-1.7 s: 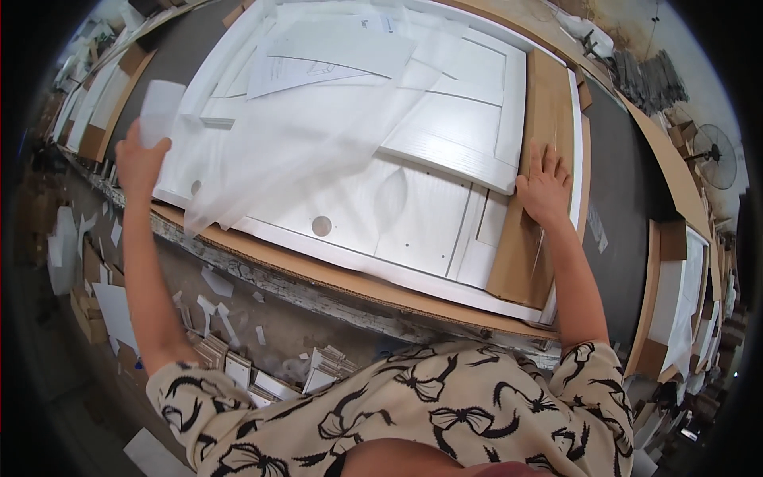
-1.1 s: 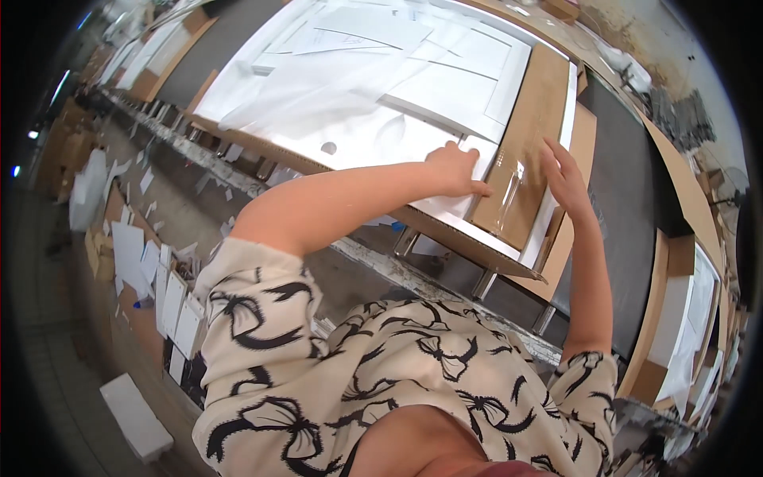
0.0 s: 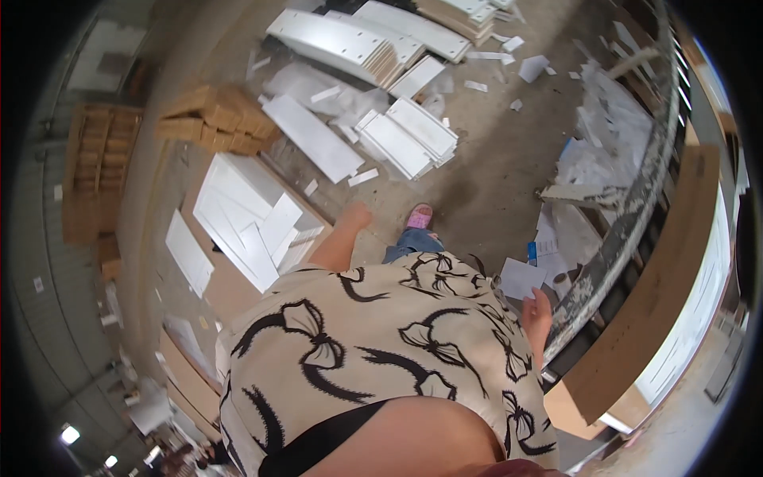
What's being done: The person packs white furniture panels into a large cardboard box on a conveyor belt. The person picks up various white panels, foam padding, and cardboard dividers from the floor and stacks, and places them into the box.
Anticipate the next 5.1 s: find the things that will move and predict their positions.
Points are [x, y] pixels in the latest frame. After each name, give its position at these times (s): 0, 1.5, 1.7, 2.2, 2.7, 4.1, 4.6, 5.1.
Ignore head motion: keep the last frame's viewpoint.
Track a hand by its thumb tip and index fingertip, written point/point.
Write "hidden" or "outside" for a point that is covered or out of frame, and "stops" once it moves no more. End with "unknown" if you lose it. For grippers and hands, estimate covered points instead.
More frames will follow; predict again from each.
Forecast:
long white panel with cam holes: [379, 37] [418, 46] [420, 50] [432, 38] [432, 41] hidden hidden hidden
long white panel with small drilled holes: [412, 29] [444, 32] [447, 34] [458, 44] [448, 60] [437, 54] stops
wide white panel with cam holes: hidden [466, 6] [466, 6] [466, 6] [466, 6] [502, 35] [516, 31] [466, 86]
white panel with cam holes: hidden [503, 1] [503, 1] [503, 1] [503, 1] [503, 1] [493, 25] [415, 35]
left hand: [375, 213]/[369, 212] [428, 72]/[409, 69] [423, 75]/[406, 71] [460, 100]/[451, 102] [440, 79]/[445, 94] [484, 18]/[483, 24] [507, 25]/[497, 28] [479, 69]/[475, 75]
right hand: [531, 302]/[538, 291] [480, 63]/[476, 55] [481, 64]/[472, 54] [490, 64]/[496, 70] [471, 70]/[480, 76] [519, 16]/[526, 15] [529, 26]/[530, 32] [491, 51]/[497, 58]

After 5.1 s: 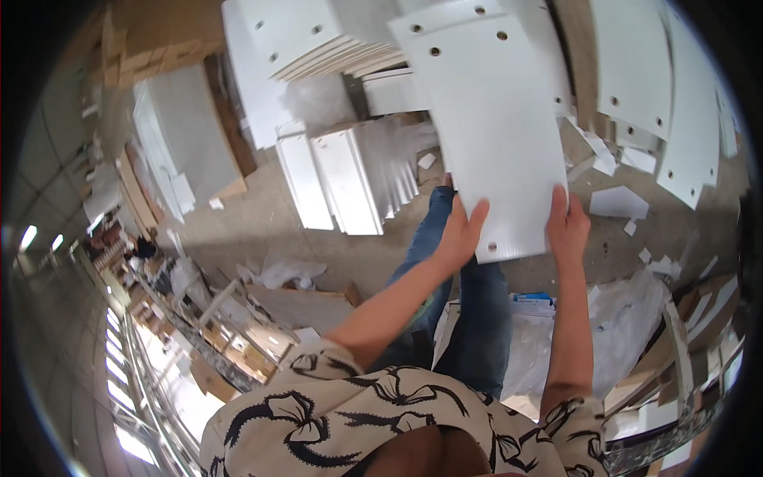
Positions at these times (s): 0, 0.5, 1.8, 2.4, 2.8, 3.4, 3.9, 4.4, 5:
long white panel with small drilled holes: [471, 83] [471, 83] [471, 83] [488, 139] [495, 171] [478, 33] hidden outside outside
wide white panel with cam holes: [498, 137] [493, 78] [530, 80] [530, 80] [500, 100] [444, 103] hidden [651, 424] [486, 428]
white panel with cam holes: [447, 19] hidden hidden hidden hidden [468, 76] hidden outside outside
pair of short grooved white panels: [347, 182] [347, 182] [380, 202] [465, 109] [457, 109] [458, 228] outside hidden outside
left hand: [487, 204]/[479, 192] [368, 202]/[356, 199] [399, 276]/[355, 233] [470, 160]/[434, 129] [449, 96]/[444, 99] [430, 198]/[440, 194] outside/[573, 468] unknown
right hand: [559, 192]/[558, 202] [470, 143]/[483, 138] [404, 230]/[409, 229] [488, 138]/[498, 118] [502, 119]/[508, 128] [472, 280]/[494, 251] outside outside outside

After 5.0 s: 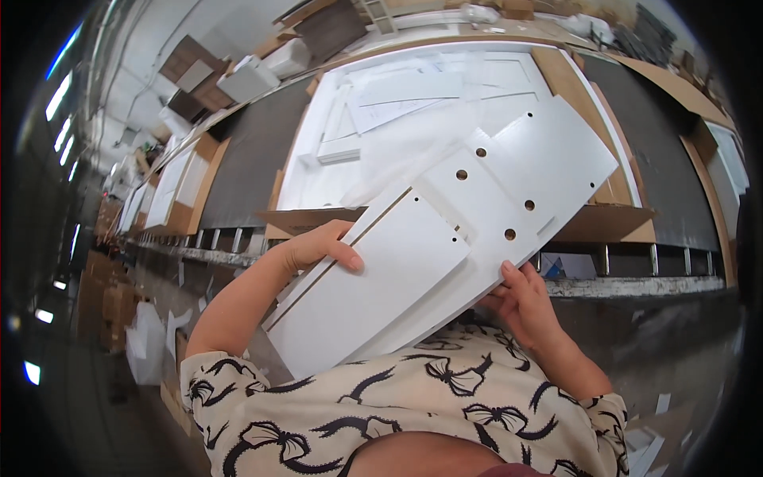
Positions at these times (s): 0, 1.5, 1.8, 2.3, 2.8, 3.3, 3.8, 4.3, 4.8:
long white panel with small drilled holes: [554, 155] [483, 192] [476, 163] [409, 174] [475, 146] [454, 153] [499, 180] [485, 177] [440, 172]
wide white panel with cam holes: [477, 221] [491, 221] [474, 220] [428, 196] [429, 149] [419, 168] [385, 173] [350, 170] [309, 176]
white panel with cam holes: [507, 181] [539, 193] [544, 178] [527, 160] [500, 138] [485, 168] [456, 172] [415, 149] [402, 153]
pair of short grooved white panels: [370, 280] [357, 279] [357, 285] [314, 242] [346, 171] [342, 187] [328, 170] [322, 165] [318, 163]
left hand: [358, 267]/[379, 249] [281, 287]/[285, 279] [307, 295]/[320, 290] [240, 237]/[259, 241] [287, 158]/[298, 169] [290, 170]/[286, 187] [283, 203]/[274, 173] [276, 217]/[277, 174] [269, 209]/[277, 178]
right hand: [506, 265]/[495, 254] [573, 129]/[589, 141] [567, 81]/[588, 107] [587, 114]/[595, 141] [560, 121]/[567, 144] [544, 147]/[554, 166] [525, 149]/[543, 164] [524, 144]/[536, 155] [476, 203]/[460, 182]

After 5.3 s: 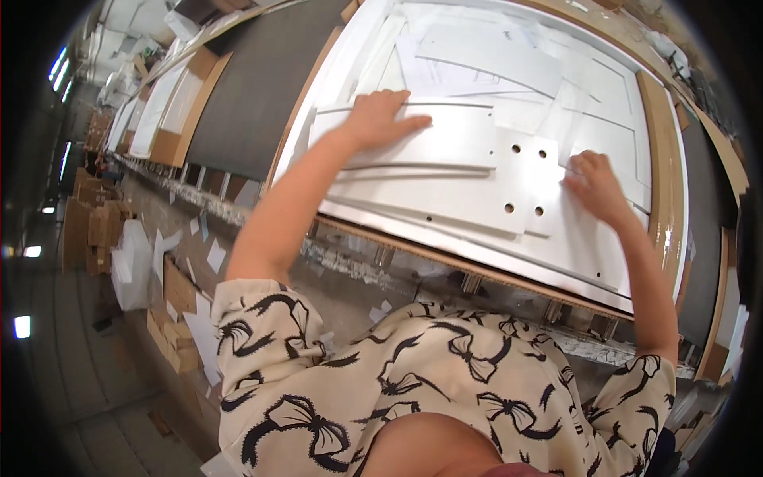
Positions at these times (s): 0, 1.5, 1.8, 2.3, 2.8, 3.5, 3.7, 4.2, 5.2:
long white panel with small drilled holes: [587, 233] [580, 208] [580, 208] [580, 208] [580, 208] hidden hidden hidden hidden
wide white panel with cam holes: [447, 194] [447, 194] [447, 194] [447, 194] [320, 185] [314, 181] [314, 181] hidden hidden
pair of short grooved white panels: [408, 137] [365, 166] [356, 161] [423, 162] [528, 208] [523, 214] [520, 203] hidden hidden
left hand: [422, 126]/[399, 91] [346, 127]/[332, 106] [311, 137]/[286, 125] [347, 126]/[330, 120] [444, 183]/[447, 151] [491, 204]/[479, 166] [456, 181]/[436, 152] [447, 432]/[442, 437] [429, 437]/[431, 438]
right hand: [573, 183]/[575, 161] [470, 192]/[477, 138] [388, 202]/[368, 127] [479, 206]/[448, 137] [592, 271]/[572, 197] [575, 242]/[576, 185] [580, 216]/[576, 188] [512, 286]/[481, 284] [442, 326]/[445, 320]

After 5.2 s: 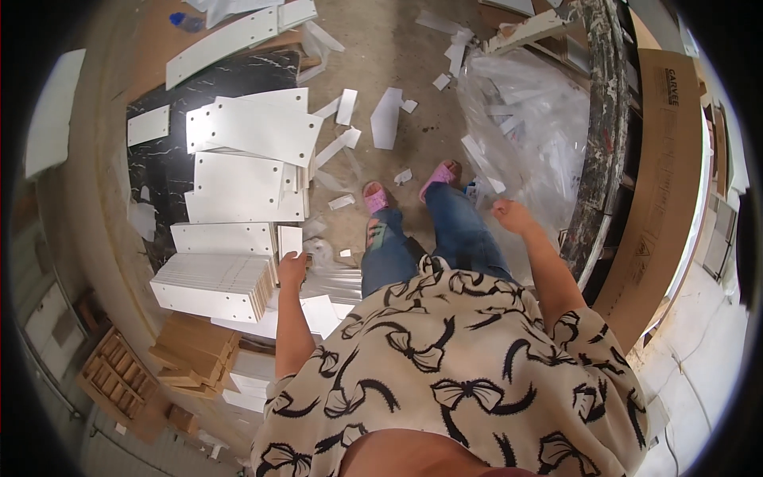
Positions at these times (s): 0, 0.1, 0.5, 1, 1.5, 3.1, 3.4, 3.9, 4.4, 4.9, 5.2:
long white foam strip: hidden hidden hidden [509, 130] [508, 121] [397, 200] [403, 219] [414, 211] [470, 182] [670, 97] [662, 37]
white foam strip: hidden hidden hidden hidden hidden hidden hidden hidden [475, 186] [712, 246] [687, 152]
left hand: [306, 252]/[297, 253] [320, 246]/[313, 247] [428, 200]/[423, 197] [454, 183]/[450, 181] [442, 191]/[438, 188] [403, 215]/[401, 214] [409, 237]/[404, 234] [418, 234]/[415, 230] [457, 222]/[458, 208] [638, 147]/[637, 130] [647, 73]/[642, 57]
right hand: [495, 209]/[497, 208] [498, 202]/[500, 201] [511, 142]/[510, 146] [503, 132]/[506, 137] [503, 134]/[506, 135] [482, 257]/[483, 259] [475, 262]/[473, 267] [481, 269]/[490, 267] [479, 201]/[479, 185] [710, 253]/[709, 245] [697, 168]/[692, 169]

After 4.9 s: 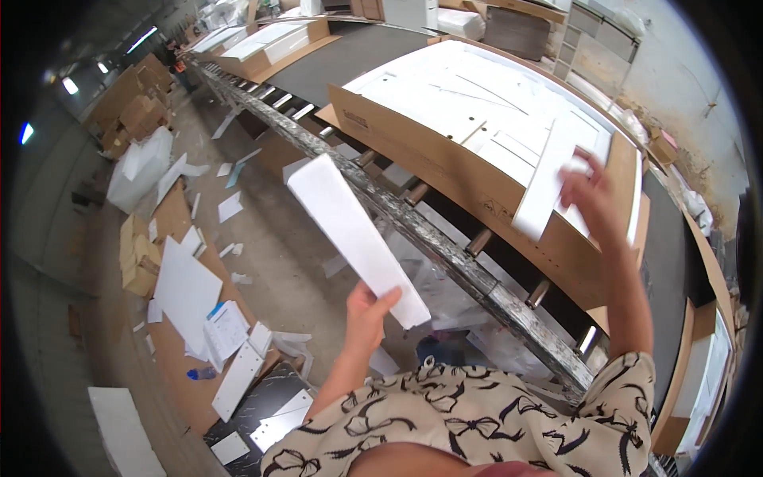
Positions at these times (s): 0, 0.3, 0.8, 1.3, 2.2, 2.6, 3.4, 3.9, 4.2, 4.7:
long white foam strip: [358, 238] [318, 200] [362, 74] [542, 112] [513, 145] [508, 134] hidden hidden hidden hidden
white foam strip: [546, 176] [477, 139] [472, 140] [460, 141] [449, 148] [449, 148] hidden hidden hidden hidden
left hand: [397, 292]/[393, 275] [350, 237]/[343, 225] [380, 114]/[377, 107] [495, 124]/[493, 117] [481, 135]/[487, 125] [479, 122]/[485, 109] [405, 466]/[404, 470] outside/[441, 476] outside outside
right hand: [561, 174]/[558, 162] [497, 124]/[500, 130] [482, 137]/[492, 146] [553, 126]/[549, 112] [552, 189]/[561, 177] [545, 189]/[557, 176] [427, 262]/[418, 256] [455, 293]/[443, 284] [439, 416]/[426, 414] [468, 415]/[466, 409]

